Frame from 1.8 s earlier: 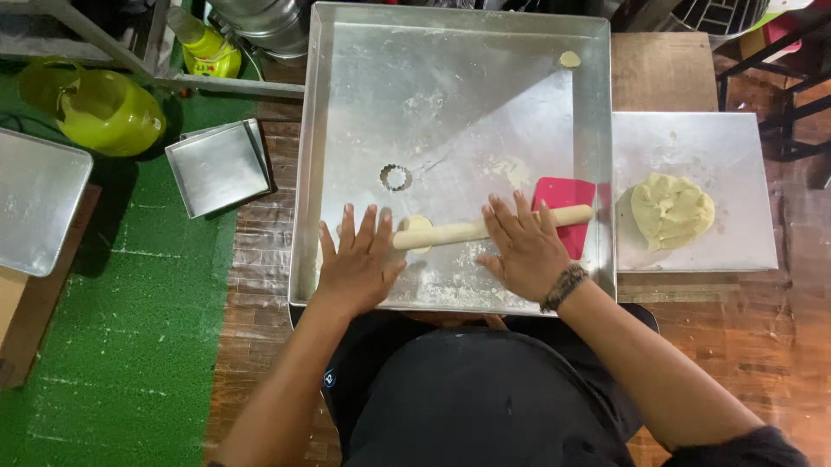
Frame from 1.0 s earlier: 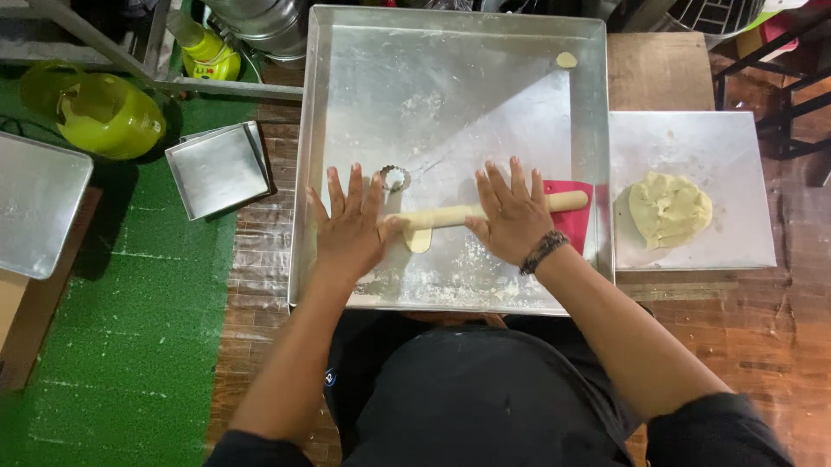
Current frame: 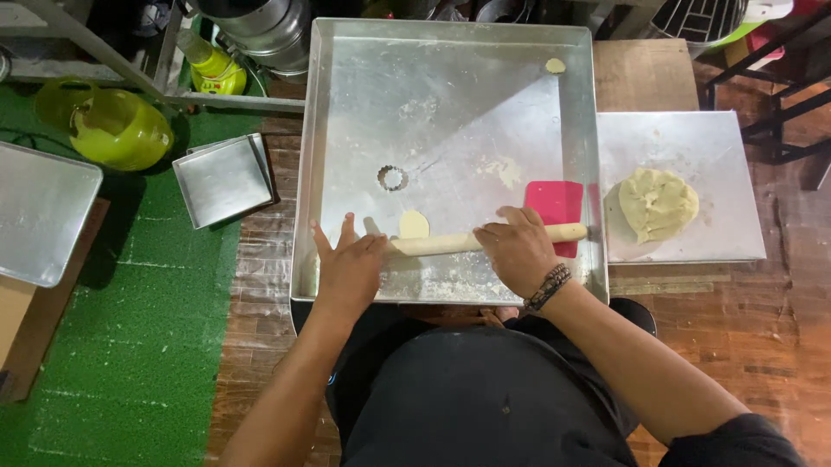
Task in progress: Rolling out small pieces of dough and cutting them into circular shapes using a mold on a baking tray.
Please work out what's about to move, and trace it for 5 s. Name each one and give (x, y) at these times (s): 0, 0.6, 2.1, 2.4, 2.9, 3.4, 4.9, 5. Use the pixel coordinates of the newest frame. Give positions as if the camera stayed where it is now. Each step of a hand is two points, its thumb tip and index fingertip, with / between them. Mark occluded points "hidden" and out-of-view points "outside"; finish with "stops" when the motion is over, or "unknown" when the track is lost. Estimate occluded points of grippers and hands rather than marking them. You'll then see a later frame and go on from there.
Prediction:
wooden rolling pin: (456, 243) (469, 278) (471, 289) stops
left hand: (373, 256)/(383, 240) (382, 286)/(392, 275) (402, 216)/(401, 221) (406, 219)/(406, 219) (409, 224)/(407, 226) (411, 231)/(409, 228) (402, 243)/(411, 237) (401, 244)/(409, 239)
right hand: (486, 243)/(478, 238) (498, 288)/(496, 272) (490, 271)/(488, 267) (490, 270)/(486, 265) (492, 267)/(488, 264) (493, 268)/(489, 264) (421, 249)/(422, 243) (420, 250)/(423, 244)

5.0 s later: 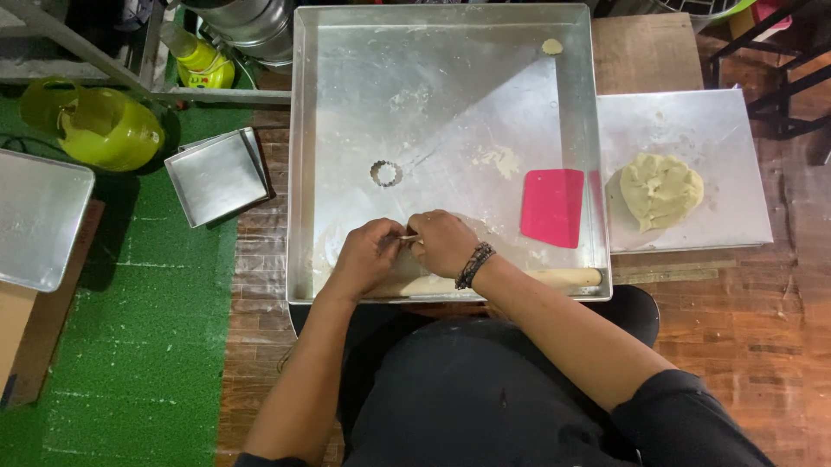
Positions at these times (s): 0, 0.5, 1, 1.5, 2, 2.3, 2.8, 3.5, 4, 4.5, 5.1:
small flattened dough piece: (410, 239) (447, 243) (478, 218) (489, 221) (479, 234) (477, 232) (485, 231) stops
fluted metal ring cutter: (386, 173) (386, 173) (386, 173) (386, 173) (386, 173) (386, 173) (386, 173) (478, 232) stops
left hand: (397, 241)/(405, 236) (435, 242)/(433, 222) (465, 225)/(462, 191) (483, 225)/(477, 211) (465, 237)/(471, 231) (463, 239)/(471, 231) (416, 200)/(421, 197) (476, 249)/(471, 221) (476, 250)/(472, 221) (458, 257)/(456, 241) (437, 292)/(438, 271)
right hand: (418, 245)/(420, 239) (454, 246)/(452, 233) (491, 213)/(493, 207) (495, 224)/(490, 197) (489, 230)/(489, 224) (487, 233)/(481, 226) (506, 225)/(505, 227) (527, 231)/(528, 228) (526, 235)/(525, 233) (524, 278)/(510, 266) (521, 282)/(511, 266)

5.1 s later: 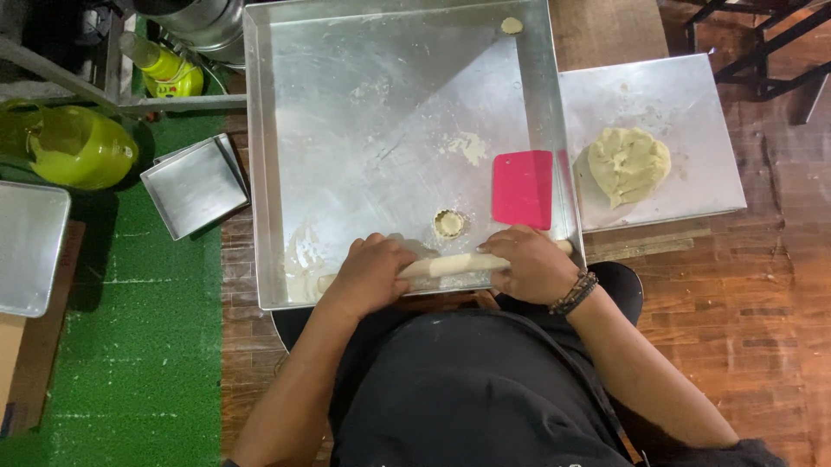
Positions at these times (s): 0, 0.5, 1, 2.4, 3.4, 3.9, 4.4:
wooden rolling pin: (444, 266) (446, 232) (445, 228) (441, 211) (446, 227) (447, 265) (444, 262)
left hand: (411, 287)/(412, 266) (409, 251)/(409, 228) (414, 244)/(414, 217) (417, 211)/(408, 183) (413, 242)/(410, 204) (412, 278)/(412, 260) (417, 245)/(412, 247)
right hand: (496, 269)/(485, 254) (494, 236)/(482, 216) (487, 234)/(472, 213) (478, 207)/(471, 186) (481, 235)/(473, 215) (486, 269)/(477, 252) (442, 231)/(445, 206)

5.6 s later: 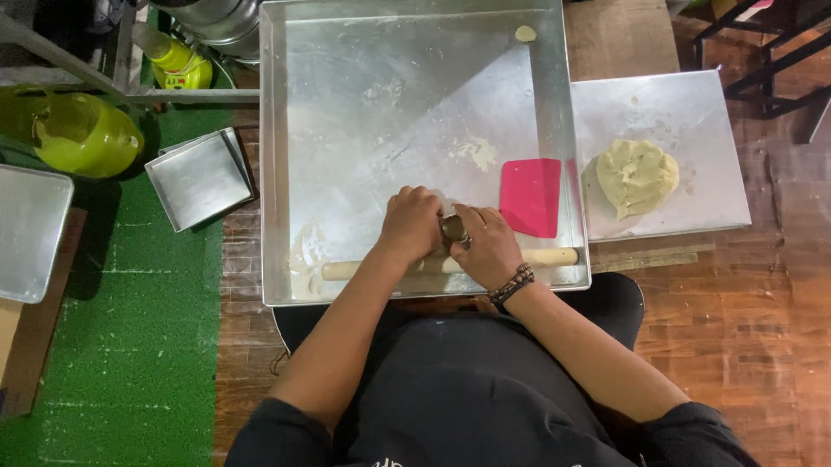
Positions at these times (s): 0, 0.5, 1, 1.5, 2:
fluted metal ring cutter: (454, 228) (458, 230) (465, 235) (466, 242) (469, 248)
left hand: (437, 223)/(440, 222) (442, 223)/(445, 219) (452, 234)/(459, 225) (456, 254)/(458, 238) (466, 249)/(458, 245)
right hand: (460, 241)/(457, 205) (468, 246)/(456, 204) (474, 243)/(459, 208) (483, 246)/(481, 241) (487, 249)/(487, 248)

